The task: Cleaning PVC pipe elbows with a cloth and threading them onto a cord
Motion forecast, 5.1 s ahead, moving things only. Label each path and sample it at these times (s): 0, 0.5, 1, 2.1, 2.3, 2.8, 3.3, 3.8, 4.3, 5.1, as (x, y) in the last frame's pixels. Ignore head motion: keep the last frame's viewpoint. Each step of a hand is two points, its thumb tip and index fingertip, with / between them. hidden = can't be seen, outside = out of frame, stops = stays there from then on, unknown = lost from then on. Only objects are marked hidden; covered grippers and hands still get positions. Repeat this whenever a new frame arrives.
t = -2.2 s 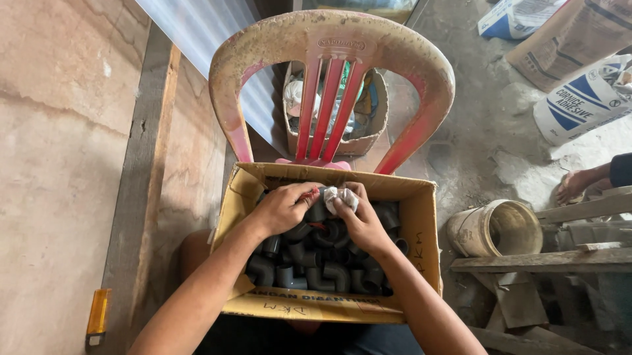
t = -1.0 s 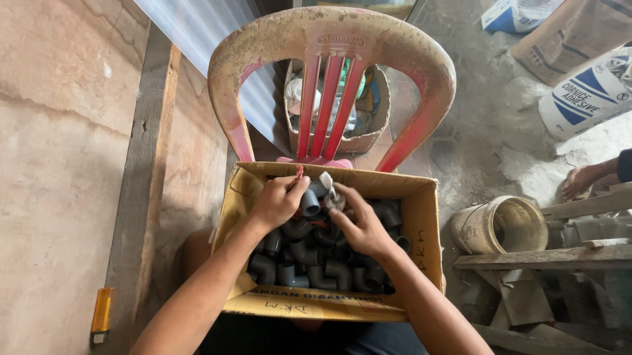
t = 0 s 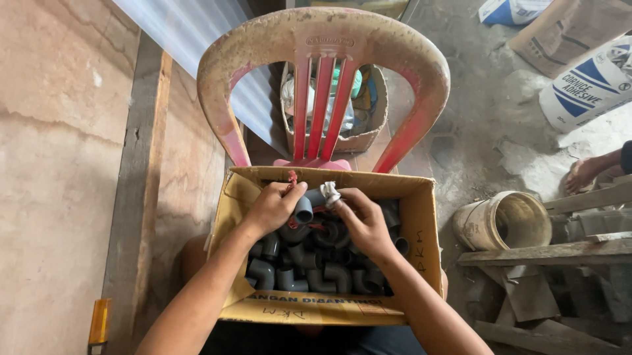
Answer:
white cloth: (331, 192) hidden hidden hidden hidden (318, 198) (322, 204) (353, 195) (332, 192) (339, 197)
gray PVC tee fitting: (307, 203) (308, 211) (320, 231) (317, 185) (327, 192) (307, 174) (307, 179) (313, 188) (315, 204) (309, 202)
red plastic cord: (292, 179) (299, 186) (318, 207) (281, 168) (300, 178) (293, 179) (301, 184) (300, 180) (316, 197) (306, 192)
left hand: (304, 185)/(296, 209) (311, 193)/(301, 218) (323, 212)/(304, 231) (295, 172)/(294, 175) (316, 191)/(310, 192) (326, 195)/(317, 190) (320, 193)/(309, 196) (322, 199)/(314, 191) (325, 214)/(322, 203) (319, 206)/(316, 204)
right hand: (339, 203)/(335, 192) (323, 236)/(308, 213) (319, 251)/(316, 256) (343, 192)/(329, 185) (340, 194)/(333, 185) (327, 216)/(324, 195) (319, 211)/(321, 227) (347, 199)/(348, 201) (342, 197)/(329, 174) (340, 194)/(340, 189)

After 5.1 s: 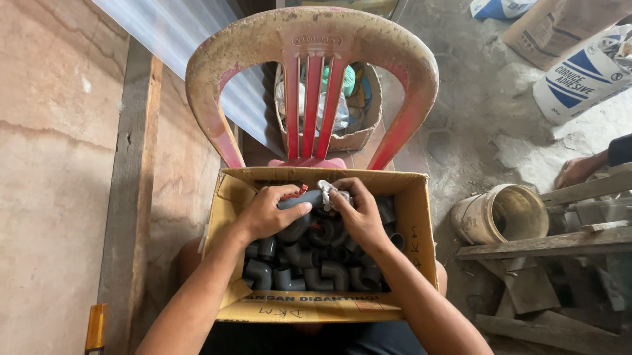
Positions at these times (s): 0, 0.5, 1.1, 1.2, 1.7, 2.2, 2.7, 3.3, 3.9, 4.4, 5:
white cloth: (332, 195) (326, 204) (329, 206) (318, 199) (329, 199) (320, 191) hidden hidden (326, 200) (328, 196) (340, 199)
gray PVC tee fitting: (301, 201) (294, 205) (301, 210) (294, 199) (300, 205) (298, 201) (312, 230) (314, 214) (304, 184) (303, 184) (309, 188)
red plastic cord: (298, 190) (291, 188) (295, 191) (285, 180) (290, 182) (287, 181) (310, 207) (304, 202) (286, 183) (277, 189) (287, 174)
left hand: (312, 205)/(308, 203) (302, 198)/(294, 206) (305, 201)/(300, 212) (298, 194)/(296, 204) (303, 197)/(302, 209) (300, 194)/(300, 204) (313, 219)/(311, 229) (320, 214)/(317, 223) (318, 187)/(304, 176) (331, 187)/(322, 202) (317, 189)/(318, 179)
right hand: (333, 191)/(332, 186) (326, 212)/(316, 194) (328, 208)/(324, 201) (323, 211)/(315, 199) (327, 207)/(327, 192) (330, 203)/(314, 196) (321, 230)/(302, 236) (324, 212)/(310, 216) (313, 213)/(315, 206) (322, 197)/(321, 207) (342, 203)/(345, 184)

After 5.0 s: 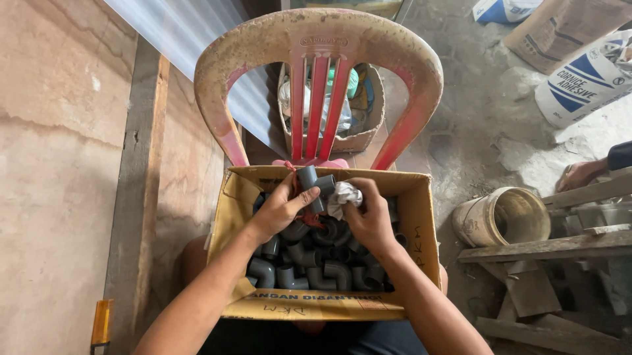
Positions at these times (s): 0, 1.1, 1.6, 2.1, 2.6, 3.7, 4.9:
white cloth: (344, 198) (329, 219) (335, 213) (336, 194) (339, 187) (332, 217) (330, 221)
gray PVC tee fitting: (314, 186) (315, 191) (326, 187) (304, 179) (333, 191) (316, 194) (314, 201)
red plastic cord: (292, 173) (305, 178) (310, 197) (287, 171) (324, 198) (306, 178) (307, 220)
left hand: (322, 187)/(322, 178) (323, 189)/(318, 194) (319, 200)/(320, 183) (320, 181)/(314, 188) (335, 212)/(328, 196) (314, 184)/(321, 186) (305, 198)/(319, 181)
right hand: (345, 201)/(349, 183) (332, 204)/(320, 202) (337, 194)/(325, 201) (347, 199)/(343, 186) (344, 191)/(337, 184) (326, 207)/(325, 201) (333, 204)/(332, 198)

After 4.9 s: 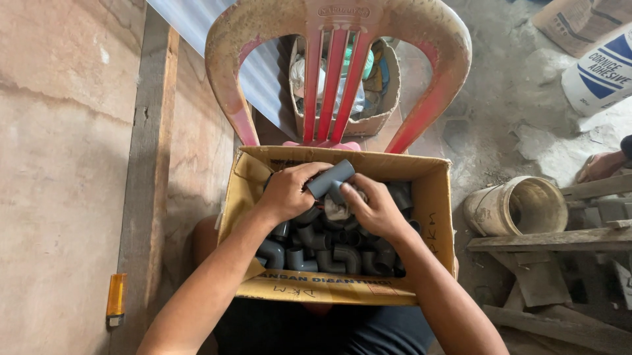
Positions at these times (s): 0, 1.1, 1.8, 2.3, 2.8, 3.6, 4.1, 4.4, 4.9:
white cloth: (342, 204) (385, 191) (521, 176) hidden hidden hidden (369, 201) (362, 212) (360, 199)
gray PVC tee fitting: (331, 180) (321, 179) (314, 207) (314, 207) (314, 207) (314, 207) (314, 207) (314, 207) hidden
red plastic cord: (318, 202) (374, 167) (443, 168) hidden hidden (466, 167) (340, 212) (353, 225) (338, 202)
dark gray ribbed PVC adapter: hidden hidden (327, 206) (327, 206) (327, 206) (313, 194) (296, 180) (294, 179) (285, 184)
left hand: (317, 180)/(332, 163) (312, 176)/(326, 169) (319, 215)/(321, 196) (315, 211)/(313, 202) (314, 214)/(310, 190) (319, 206)/(316, 180) (310, 191)/(306, 172) (306, 188)/(297, 176) (309, 181)/(297, 171)
right hand: (345, 186)/(344, 180) (399, 166)/(390, 171) (543, 172)/(532, 150) unknown

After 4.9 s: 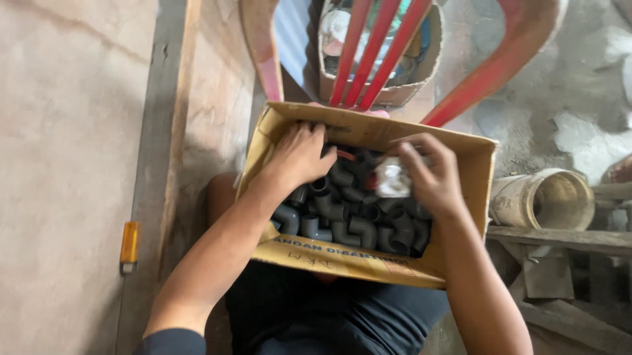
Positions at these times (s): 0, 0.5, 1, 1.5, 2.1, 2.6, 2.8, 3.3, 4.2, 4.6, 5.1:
white cloth: (392, 178) (372, 165) hidden hidden (412, 181) (424, 166) (433, 148) (372, 153) (384, 149) (385, 143) (391, 141)
red plastic cord: (367, 179) (363, 186) (385, 135) (376, 137) (350, 178) (342, 179) (344, 187) (358, 144) (354, 145) (352, 150) (346, 155)
gray PVC reducer coupling: hidden hidden hidden (413, 202) (389, 143) (375, 140) (382, 142) hidden hidden (376, 163) (379, 162)
left hand: (336, 152)/(322, 140) (369, 168)/(388, 152) (391, 140)/(391, 146) (373, 139)/(373, 142) (396, 138)/(397, 134) (381, 128)/(376, 139) (398, 137)/(391, 130) (376, 137)/(386, 158) (375, 155)/(387, 158) (377, 146)/(389, 151) (375, 152)/(385, 160)
right hand: (397, 150)/(388, 152) (384, 143)/(384, 128) (423, 185)/(421, 162) (409, 214)/(429, 204) (393, 159)/(394, 122) (446, 133)/(449, 117) (443, 139)/(455, 120) (375, 159)/(376, 139) (383, 155)/(383, 145) (383, 158)/(385, 150) (392, 149)/(394, 142)

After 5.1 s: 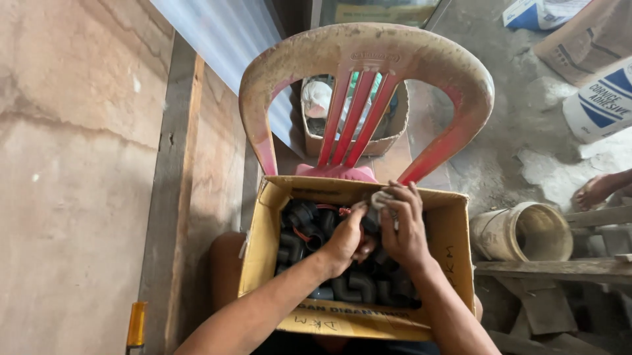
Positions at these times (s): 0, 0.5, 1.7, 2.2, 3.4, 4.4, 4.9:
white cloth: (381, 201) (388, 197) (384, 203) (366, 221) hidden (377, 207) (359, 223)
red plastic cord: (342, 211) (339, 207) (346, 208) (337, 212) (338, 209) (349, 202) (328, 214)
gray PVC reducer coupling: (372, 217) (372, 211) (373, 216) (363, 225) (385, 201) (368, 212) (372, 205)
left hand: (367, 208)/(377, 213) (365, 199)/(376, 218) (364, 203)/(375, 205) (363, 201)/(368, 228) (361, 203)/(368, 228) (366, 214)/(367, 224) (364, 202)/(367, 217)
right hand: (383, 208)/(383, 202) (385, 208)/(384, 199) (383, 215)/(378, 207) (370, 225)/(368, 213) (366, 227)/(360, 220) (378, 220)/(373, 212) (365, 231)/(359, 222)

